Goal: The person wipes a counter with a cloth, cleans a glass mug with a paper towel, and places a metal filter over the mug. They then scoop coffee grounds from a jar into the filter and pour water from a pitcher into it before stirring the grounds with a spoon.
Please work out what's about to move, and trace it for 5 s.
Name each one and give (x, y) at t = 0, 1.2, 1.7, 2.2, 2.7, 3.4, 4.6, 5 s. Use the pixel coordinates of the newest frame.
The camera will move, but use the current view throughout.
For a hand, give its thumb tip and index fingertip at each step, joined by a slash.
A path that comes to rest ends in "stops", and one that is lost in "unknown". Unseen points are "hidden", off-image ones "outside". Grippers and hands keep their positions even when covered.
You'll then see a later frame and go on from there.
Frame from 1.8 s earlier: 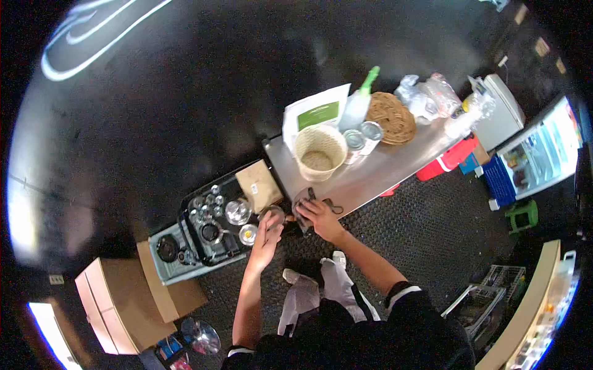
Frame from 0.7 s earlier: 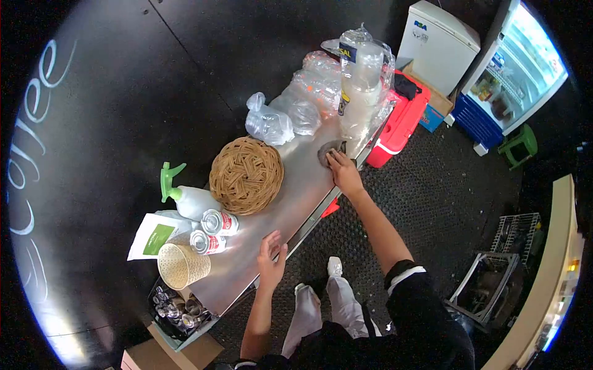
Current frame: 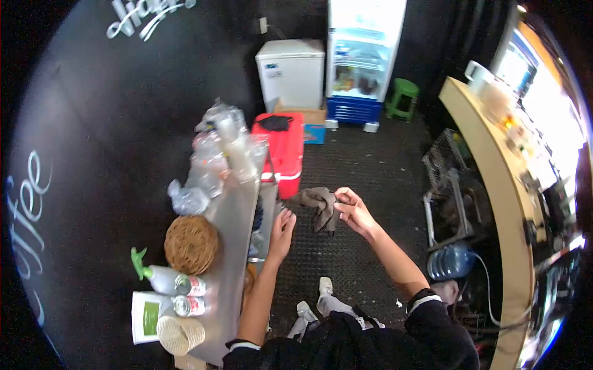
dark grey cloth: (320, 207) (502, 173) (501, 155) (523, 150) (524, 137) (519, 126) (508, 148) (514, 161)
left hand: (290, 214)/(287, 208) (494, 164)/(496, 162) (496, 141)/(497, 139) (514, 136)/(516, 137) (525, 138)/(526, 136) (524, 122)/(525, 119) (508, 138)/(511, 131) (508, 142)/(510, 135)
right hand: (334, 203)/(337, 192) (510, 187)/(512, 186) (511, 172)/(513, 174) (537, 167)/(537, 167) (528, 141)/(531, 132) (525, 142)/(526, 138) (501, 145)/(504, 143) (511, 157)/(517, 160)

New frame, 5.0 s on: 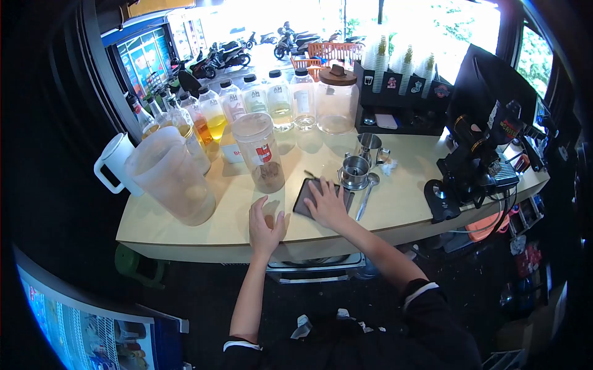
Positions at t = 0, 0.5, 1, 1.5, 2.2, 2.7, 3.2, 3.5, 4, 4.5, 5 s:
dark grey cloth: (322, 200) (307, 192) (353, 221) (411, 198) (404, 189) (406, 193) (406, 193) (406, 193) (406, 193) (390, 191) (368, 168)
metal spoon: (367, 194) (367, 194) (367, 194) (367, 194) (367, 194) (378, 187) (335, 191) (305, 180) (313, 178) stops
metal coffee filter: (354, 172) (354, 172) (354, 172) (354, 172) (354, 172) (354, 172) (354, 172) (354, 172) (354, 172) (347, 162) (328, 148)
left hand: (283, 211)/(266, 195) (282, 211)/(267, 197) (296, 203)/(284, 189) (352, 198)/(342, 178) (356, 186)/(328, 157) (352, 206)/(335, 177) (318, 212)/(300, 187) (300, 223)/(281, 199) (338, 206)/(319, 180) (357, 180)/(327, 145) (328, 158)/(302, 130)
right hand: (306, 200)/(312, 180) (288, 195)/(292, 174) (353, 214)/(345, 206) (394, 203)/(397, 186) (388, 191)/(391, 176) (373, 203)/(374, 197) (337, 198)/(334, 194) (297, 185)/(300, 180) (357, 184)/(360, 168) (369, 196)/(374, 176) (349, 168)/(355, 154)

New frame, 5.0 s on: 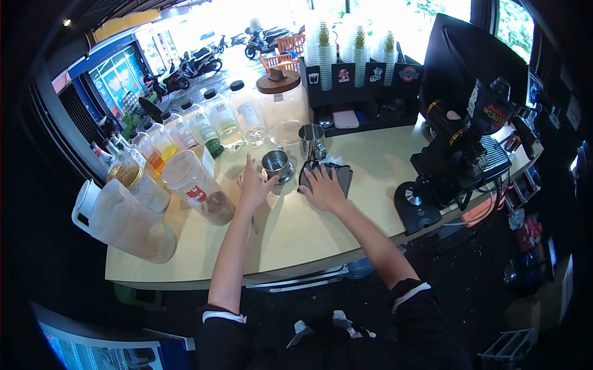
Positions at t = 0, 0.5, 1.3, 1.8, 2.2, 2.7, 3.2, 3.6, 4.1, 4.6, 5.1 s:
dark grey cloth: (325, 181) (295, 198) (339, 232) (381, 211) stops
left hand: (278, 177)/(245, 151) (267, 201)/(240, 173) (311, 225)/(300, 195) (343, 249)/(333, 219) (351, 280)/(347, 279) (326, 325)/(328, 312) (395, 336)/(395, 322) (436, 341)/(434, 330) unknown
right hand: (302, 185)/(308, 166) (274, 210)/(272, 192) (317, 252)/(315, 230) (361, 225)/(374, 203) (374, 274)/(378, 267) (375, 362)/(375, 363) outside outside outside outside (485, 366)/outside

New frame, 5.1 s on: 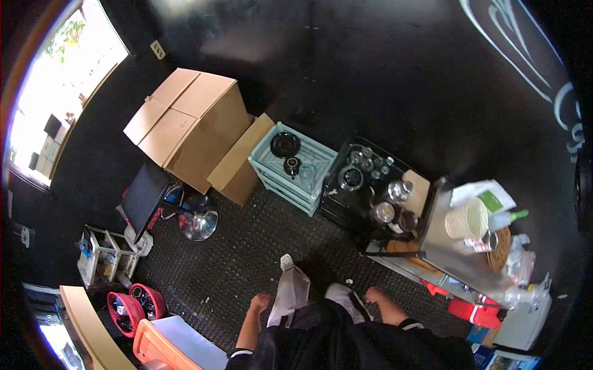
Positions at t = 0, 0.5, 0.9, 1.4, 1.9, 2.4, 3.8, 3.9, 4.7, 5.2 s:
clear glass mug: (309, 173) (309, 173) (309, 173) (299, 154) (307, 148) (330, 207) hidden hidden hidden hidden
left hand: (269, 294)/(269, 296) (285, 212)/(282, 204) (291, 187)/(291, 180) (285, 173)/(285, 173) (283, 138)/(288, 133) (305, 229)/(352, 204) unknown
right hand: (356, 287)/(363, 287) (295, 194)/(299, 183) (299, 177)/(309, 162) (295, 158)/(306, 144) (320, 155)/(317, 152) (347, 232)/(323, 210) unknown

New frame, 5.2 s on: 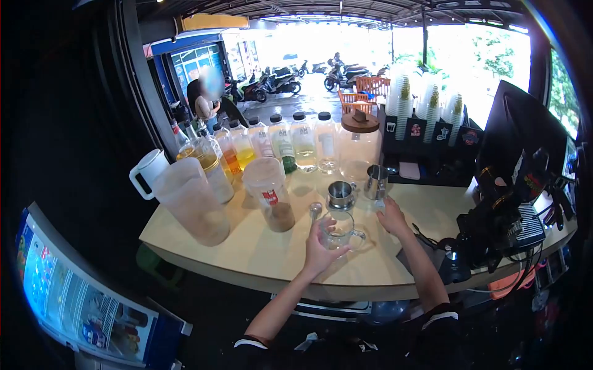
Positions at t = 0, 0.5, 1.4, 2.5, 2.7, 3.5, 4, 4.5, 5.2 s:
clear glass mug: (338, 231) (339, 225) (339, 226) (349, 224) (358, 216) (350, 213) (353, 215) (355, 226) (357, 217)
crumpled white paper towel: (379, 204) (382, 208) (345, 184) (348, 206) (345, 215) (375, 198) (376, 196) (373, 201) (369, 206)
left hand: (350, 244)/(329, 216) (350, 239)/(335, 211) (349, 243)/(339, 219) (363, 229)/(350, 211) (358, 227)/(346, 202) (347, 231)/(344, 197) (342, 225)/(342, 197) (343, 230)/(344, 207) (349, 228)/(341, 206)
right hand: (377, 209)/(384, 197) (381, 210)/(383, 206) (341, 201)/(338, 198) (355, 217)/(348, 201) (351, 226)/(343, 214) (378, 193)/(372, 186) (376, 194)/(375, 187) (382, 195)/(372, 193) (369, 201)/(367, 197)

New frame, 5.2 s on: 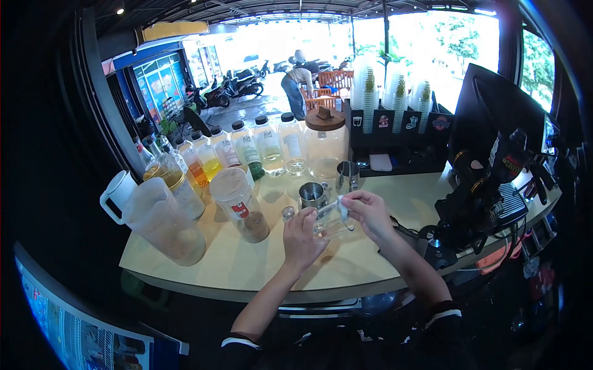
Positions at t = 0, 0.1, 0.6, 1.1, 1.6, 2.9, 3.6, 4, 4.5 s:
clear glass mug: (332, 220) (327, 220) (325, 218) (321, 221) (324, 238) (332, 234) (312, 217) (322, 222) (334, 231)
crumpled white paper towel: (343, 207) (332, 213) (331, 227) (340, 220) (313, 211) (337, 212) hidden hidden hidden
left hand: (325, 231)/(314, 211) (325, 229)/(314, 210) (327, 231)/(313, 206) (324, 238)/(310, 208) (339, 235)/(327, 212) (340, 244)/(328, 213) (301, 208)/(320, 205) (338, 241)/(318, 200) (345, 236)/(326, 204)
right hand: (343, 202)/(340, 198) (337, 206)/(334, 200) (342, 222)/(335, 218) (348, 225)/(339, 220) (333, 225)/(323, 218) (342, 214)/(334, 210) (340, 235)/(331, 221) (346, 225)/(341, 215) (348, 234)/(344, 226)

